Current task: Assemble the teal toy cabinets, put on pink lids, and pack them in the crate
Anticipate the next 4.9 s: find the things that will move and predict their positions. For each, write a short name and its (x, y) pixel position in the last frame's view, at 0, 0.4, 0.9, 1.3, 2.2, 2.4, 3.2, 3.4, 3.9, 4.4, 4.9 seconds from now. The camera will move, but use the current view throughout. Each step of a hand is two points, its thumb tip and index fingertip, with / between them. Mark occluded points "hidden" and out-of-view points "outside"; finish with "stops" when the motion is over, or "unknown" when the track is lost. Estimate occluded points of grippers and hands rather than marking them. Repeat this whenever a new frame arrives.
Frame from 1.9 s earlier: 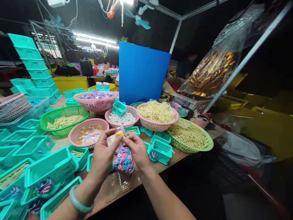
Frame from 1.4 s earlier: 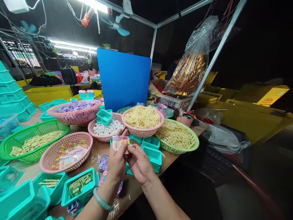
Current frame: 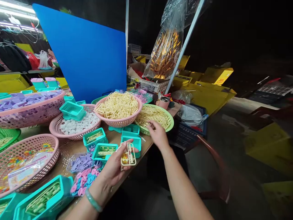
sticker packet with small colourful parts: (125, 158) (117, 158) (110, 163) hidden hidden hidden hidden hidden hidden hidden hidden
bunch of cream plastic accessory frames: (128, 155) (120, 154) (114, 159) (89, 142) (90, 119) (86, 121) (52, 168) (28, 196) outside outside outside
left hand: (129, 141)/(134, 141) (116, 141)/(126, 141) (102, 142)/(119, 142) (94, 136)/(92, 130) (97, 117)/(96, 111) (89, 113)/(89, 112) (44, 157)/(60, 149) (31, 189)/(39, 172) unknown
right hand: (145, 127)/(143, 123) (154, 114)/(152, 114) (121, 144)/(121, 147) (106, 118)/(100, 119) (106, 114)/(101, 113) (105, 115)/(102, 117) (67, 155)/(59, 157) (44, 179)/(45, 161) unknown

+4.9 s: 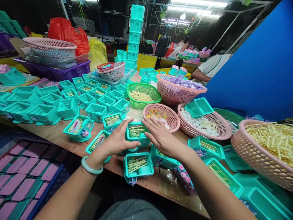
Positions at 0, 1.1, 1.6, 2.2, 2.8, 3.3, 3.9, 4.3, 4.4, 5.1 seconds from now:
teal toy cabinet: hidden (122, 100) (193, 143) (168, 95) (154, 91) (148, 91) (142, 88) (169, 103) (181, 122) (204, 164)
small purple plastic holder: hidden hidden hidden hidden hidden hidden (176, 69) (208, 92) (218, 111) (246, 171)
left hand: (139, 143)/(133, 119) (128, 97)/(120, 94) (203, 128)/(178, 111) (168, 84)/(163, 90) (150, 81)/(150, 85) (143, 82)/(144, 86) (135, 77)/(140, 81) (169, 91)/(160, 91) (186, 107)/(174, 104) (214, 156)/(187, 141)
right hand: (144, 134)/(140, 119) (170, 145)/(171, 131) (221, 145)/(205, 120) (194, 80)/(197, 80) (179, 76)/(182, 74) (171, 72)/(174, 70) (176, 56)/(174, 61) (207, 100)/(203, 81) (223, 123)/(208, 110) (239, 172)/(254, 168)

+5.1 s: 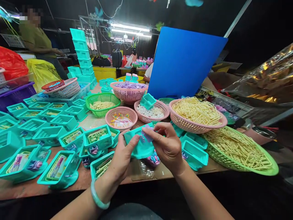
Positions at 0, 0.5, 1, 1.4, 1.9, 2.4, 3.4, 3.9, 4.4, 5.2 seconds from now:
teal toy cabinet: (140, 141) (136, 137) (126, 140) (114, 145) (122, 144) (124, 144) (129, 145) (133, 144) (137, 146) (137, 148)
small purple plastic holder: (147, 133) (142, 135) (135, 150) (121, 160) (132, 159) (134, 159) (138, 161) (140, 157) (143, 164) (139, 167)
left hand: (138, 133)/(132, 130) (134, 132)/(127, 128) (127, 149)/(111, 134) (120, 159)/(100, 141) (127, 157)/(105, 143) (130, 157)/(109, 142) (132, 160)/(114, 139) (136, 159)/(119, 139) (142, 163)/(123, 139) (145, 174)/(123, 135)
right hand: (151, 135)/(142, 129) (142, 143)/(142, 133) (135, 158)/(135, 155) (120, 172)/(119, 168) (131, 168)/(137, 159) (134, 169)/(139, 157) (137, 169)/(142, 157) (140, 164)/(145, 155) (140, 174)/(146, 159) (139, 181)/(148, 157)

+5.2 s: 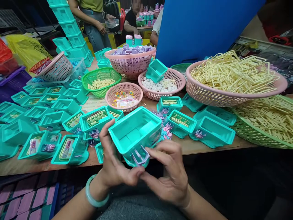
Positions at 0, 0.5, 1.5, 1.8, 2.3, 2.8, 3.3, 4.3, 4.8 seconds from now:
teal toy cabinet: (136, 134) (144, 140) (141, 139) (142, 136) (141, 135) (145, 136) (145, 139) (147, 138) (143, 135)
small purple plastic holder: (140, 156) (145, 161) (139, 149) (140, 148) (140, 149) (144, 149) stops
left hand: (148, 167)/(117, 120) (147, 172)/(124, 121) (145, 160)/(124, 118) (145, 156)/(124, 116) (144, 153)/(126, 117) (150, 160)/(127, 118) (148, 160)/(129, 119) (147, 158)/(129, 119) (146, 154)/(128, 118)
right hand: (142, 169)/(152, 146) (144, 168)/(159, 115) (142, 153)/(151, 116) (143, 151)/(158, 114) (142, 148)/(138, 148) (146, 155)/(159, 113) (145, 151)/(154, 119) (146, 152)/(155, 124) (149, 144)/(150, 123)

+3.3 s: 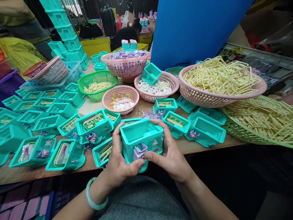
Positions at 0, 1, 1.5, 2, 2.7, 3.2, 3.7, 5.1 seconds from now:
teal toy cabinet: (141, 141) (144, 140) (140, 137) (143, 136) (143, 138) (146, 142) (156, 163) (129, 143)
small purple plastic holder: (140, 152) (141, 151) (142, 152) (140, 147) (139, 144) (143, 160) (152, 178) (124, 144)
left hand: (145, 161)/(125, 122) (144, 160)/(125, 122) (143, 155)/(125, 121) (145, 154)/(126, 119) (141, 150)/(126, 120) (145, 164)/(128, 121) (153, 191)/(141, 142) (115, 138)/(119, 136)
right hand: (142, 153)/(150, 121) (142, 154)/(151, 126) (146, 146)/(146, 125) (143, 152)/(152, 114) (143, 147)/(151, 116) (145, 159)/(157, 120) (157, 182)/(168, 141) (154, 129)/(154, 131)

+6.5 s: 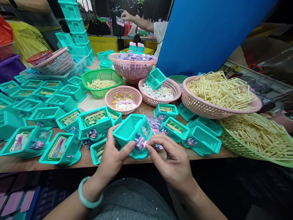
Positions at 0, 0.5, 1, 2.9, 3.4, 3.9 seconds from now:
teal toy cabinet: (133, 134) (136, 135) (149, 151) hidden (91, 98) (91, 98)
small purple plastic holder: (140, 142) (143, 146) (145, 173) hidden (87, 103) (87, 103)
small pink knob: (145, 144) (146, 148) (146, 179) hidden hidden hidden
left hand: (135, 140)/(122, 126) (138, 144)/(126, 125) (140, 176)/(138, 132) unknown
right hand: (148, 146)/(147, 149) (148, 150)/(146, 153) (152, 170)/(153, 124) (145, 113)/(142, 102) (157, 93)/(161, 90) (148, 135)/(139, 126)

